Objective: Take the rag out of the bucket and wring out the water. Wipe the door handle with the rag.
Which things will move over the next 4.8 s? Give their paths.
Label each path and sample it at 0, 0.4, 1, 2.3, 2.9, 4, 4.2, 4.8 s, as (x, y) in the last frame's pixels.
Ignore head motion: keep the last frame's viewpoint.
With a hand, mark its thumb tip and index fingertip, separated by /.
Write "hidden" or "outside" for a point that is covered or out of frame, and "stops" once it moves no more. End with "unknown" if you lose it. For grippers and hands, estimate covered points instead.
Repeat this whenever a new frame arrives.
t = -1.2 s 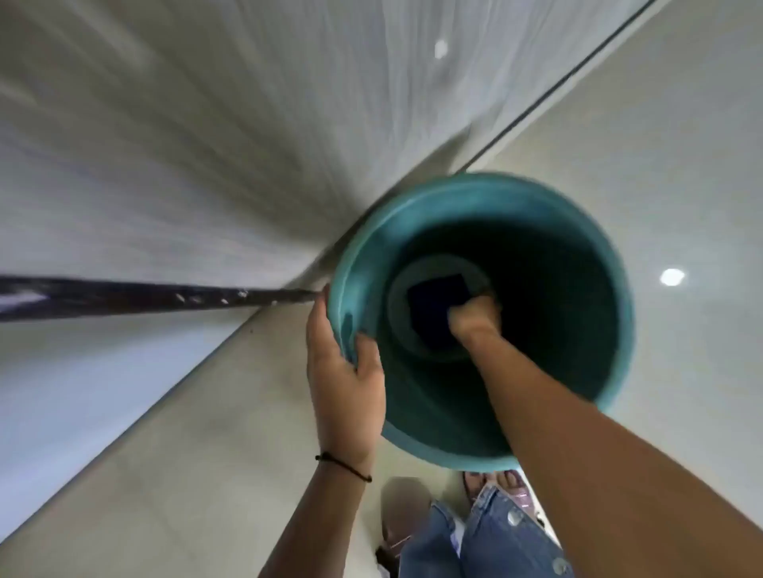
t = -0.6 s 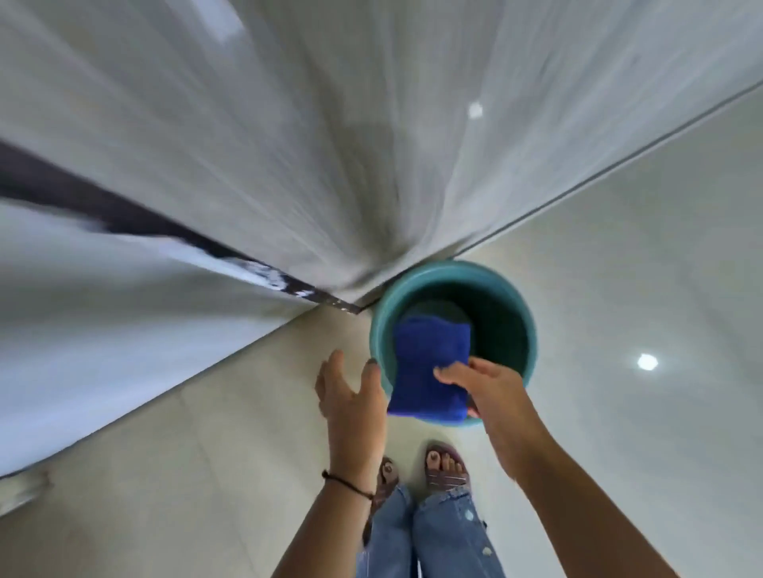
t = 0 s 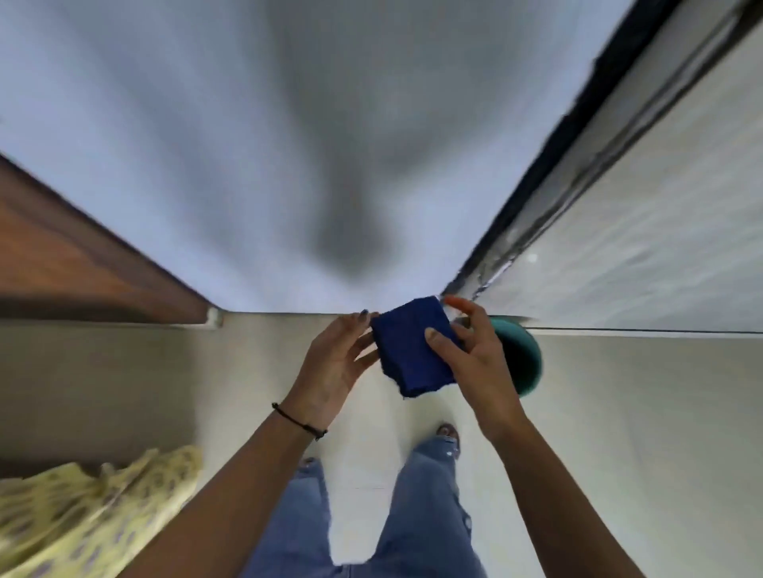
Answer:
blue rag: (414, 346) (43, 333) outside outside outside outside outside outside
left hand: (370, 318)/(377, 321) outside/(15, 287) outside outside outside outside outside outside
right hand: (428, 332)/(441, 300) (56, 312)/(62, 256) outside outside outside outside outside outside

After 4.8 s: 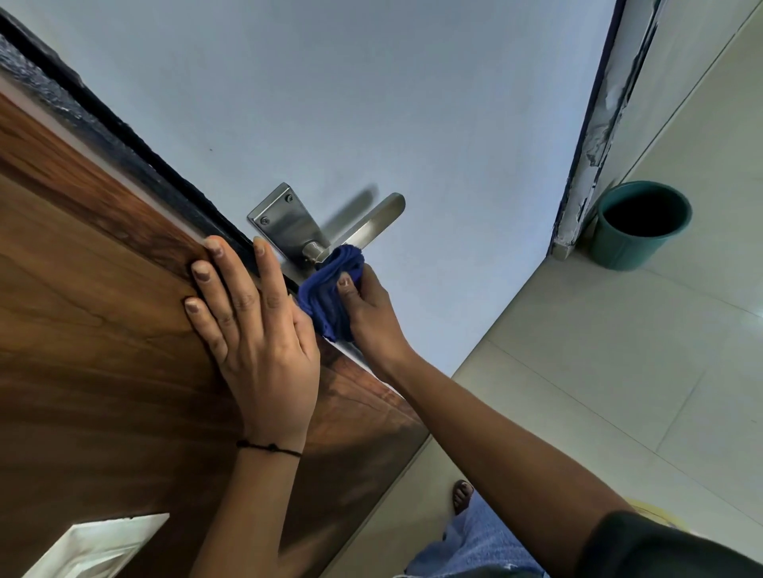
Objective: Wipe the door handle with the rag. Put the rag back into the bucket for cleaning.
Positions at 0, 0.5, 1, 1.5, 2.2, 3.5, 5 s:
blue rag: (329, 293) (321, 296) (325, 290) (434, 210) (397, 200) (743, 147) (657, 204)
left hand: (274, 292)/(237, 238) (274, 291)/(239, 238) (274, 291)/(239, 238) (271, 292)/(239, 236) (277, 293)/(246, 238) (734, 101)/(736, 121) (643, 206)/(637, 208)
right hand: (343, 275)/(334, 267) (334, 290)/(332, 274) (348, 287)/(342, 267) (439, 209)/(452, 188) (401, 207)/(385, 184) outside (670, 200)/(666, 206)

